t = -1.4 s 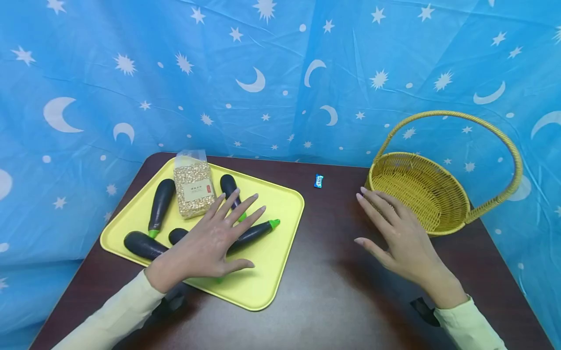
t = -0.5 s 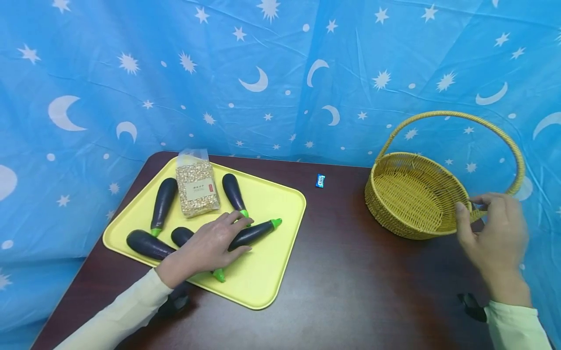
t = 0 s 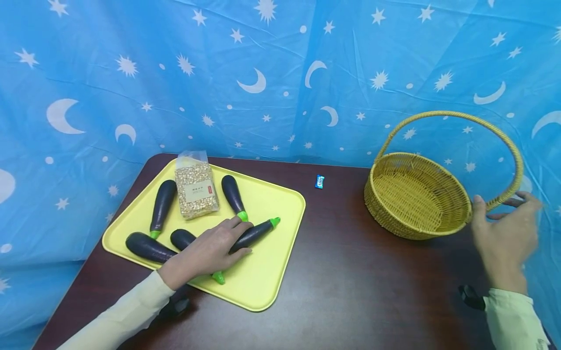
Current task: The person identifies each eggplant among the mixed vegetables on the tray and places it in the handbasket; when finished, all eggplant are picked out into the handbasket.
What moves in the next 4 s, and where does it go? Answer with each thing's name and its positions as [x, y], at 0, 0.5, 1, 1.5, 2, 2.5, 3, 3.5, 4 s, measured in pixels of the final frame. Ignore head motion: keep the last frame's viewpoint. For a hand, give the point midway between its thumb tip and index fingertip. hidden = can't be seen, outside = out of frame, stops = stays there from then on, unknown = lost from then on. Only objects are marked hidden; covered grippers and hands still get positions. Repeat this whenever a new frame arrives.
yellow wicker basket with handle: [418, 194] [417, 195] [416, 195] [411, 196] [393, 205] [372, 217] stops
purple eggplant: [249, 236] [250, 237] [251, 237] [258, 234] [274, 234] [323, 228] [368, 217] [376, 204] [374, 203]
left hand: [246, 239] [247, 238] [247, 238] [253, 236] [270, 236] [316, 230] [354, 218] [366, 204] [366, 201]
right hand: [497, 194] [491, 196] [488, 197] [475, 196] [457, 206] [437, 215] stops

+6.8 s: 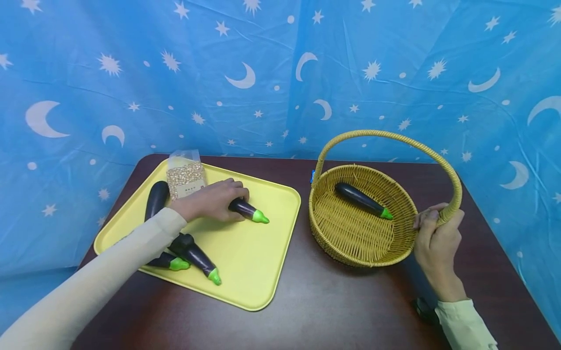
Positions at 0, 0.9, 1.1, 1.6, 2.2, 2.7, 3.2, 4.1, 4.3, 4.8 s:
purple eggplant: [240, 206] [251, 214] [257, 218] [288, 226] [332, 218] [367, 218] [370, 218] [364, 211] stops
left hand: [237, 212] [251, 223] [255, 228] [284, 238] [329, 228] [365, 226] [370, 225] [363, 213] [363, 210] [336, 216]

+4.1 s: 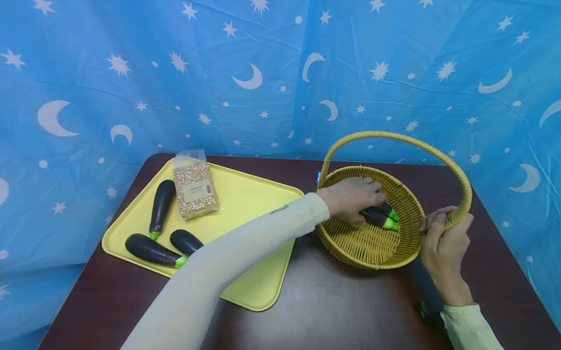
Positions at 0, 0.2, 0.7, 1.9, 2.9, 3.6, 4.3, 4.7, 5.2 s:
purple eggplant: [161, 207] [161, 207] [161, 207] [161, 207] [160, 203] [154, 182] [197, 179] [238, 191] [304, 214]
left hand: [369, 215] [369, 212] [341, 217] [165, 178] [157, 189] [155, 167] [207, 167] [253, 181] [324, 213]

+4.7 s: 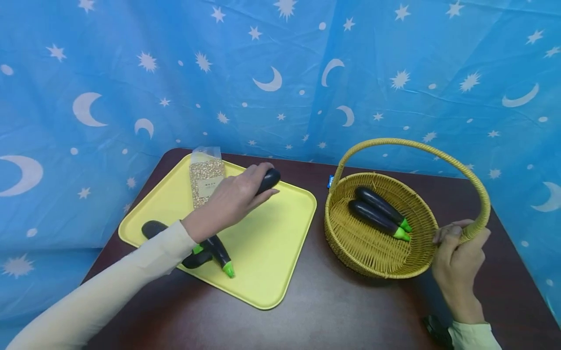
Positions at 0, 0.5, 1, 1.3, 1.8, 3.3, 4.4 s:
purple eggplant: [253, 190] [317, 217] [371, 222] [381, 224] [378, 239] [373, 241] [373, 241]
left hand: [268, 181] [337, 216] [389, 233] [397, 240] [395, 256] [350, 220] [218, 240]

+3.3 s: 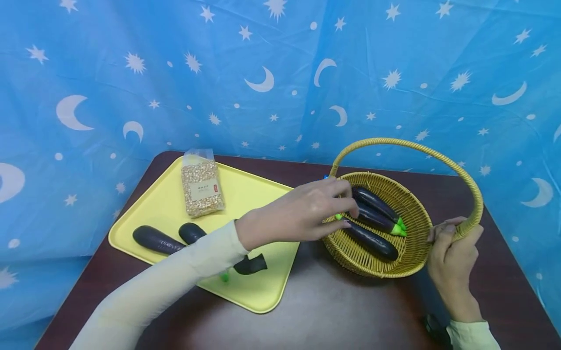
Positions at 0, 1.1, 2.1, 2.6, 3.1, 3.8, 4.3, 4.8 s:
purple eggplant: [203, 247] [203, 247] [207, 249] [214, 241] [217, 238] [250, 236] [295, 233] [343, 232]
left hand: [346, 221] [212, 244] [209, 258] [215, 251] [218, 246] [248, 248] [292, 244] [334, 240]

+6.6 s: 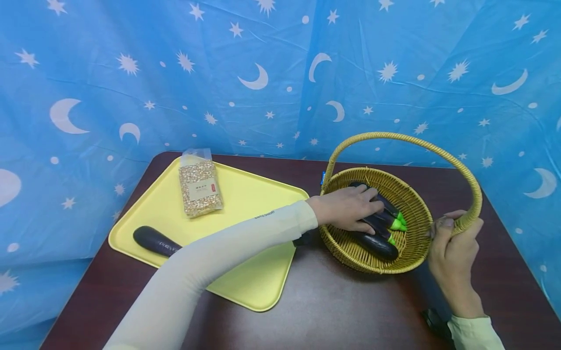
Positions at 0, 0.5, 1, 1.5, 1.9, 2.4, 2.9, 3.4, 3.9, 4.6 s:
purple eggplant: [162, 243] [162, 243] [162, 243] [162, 243] [162, 243] [159, 247] [161, 245] [172, 236] [196, 236] [244, 229]
left hand: [372, 223] [358, 220] [284, 214] [219, 226] [188, 248] [166, 253] [166, 254] [178, 245] [202, 248] [245, 243]

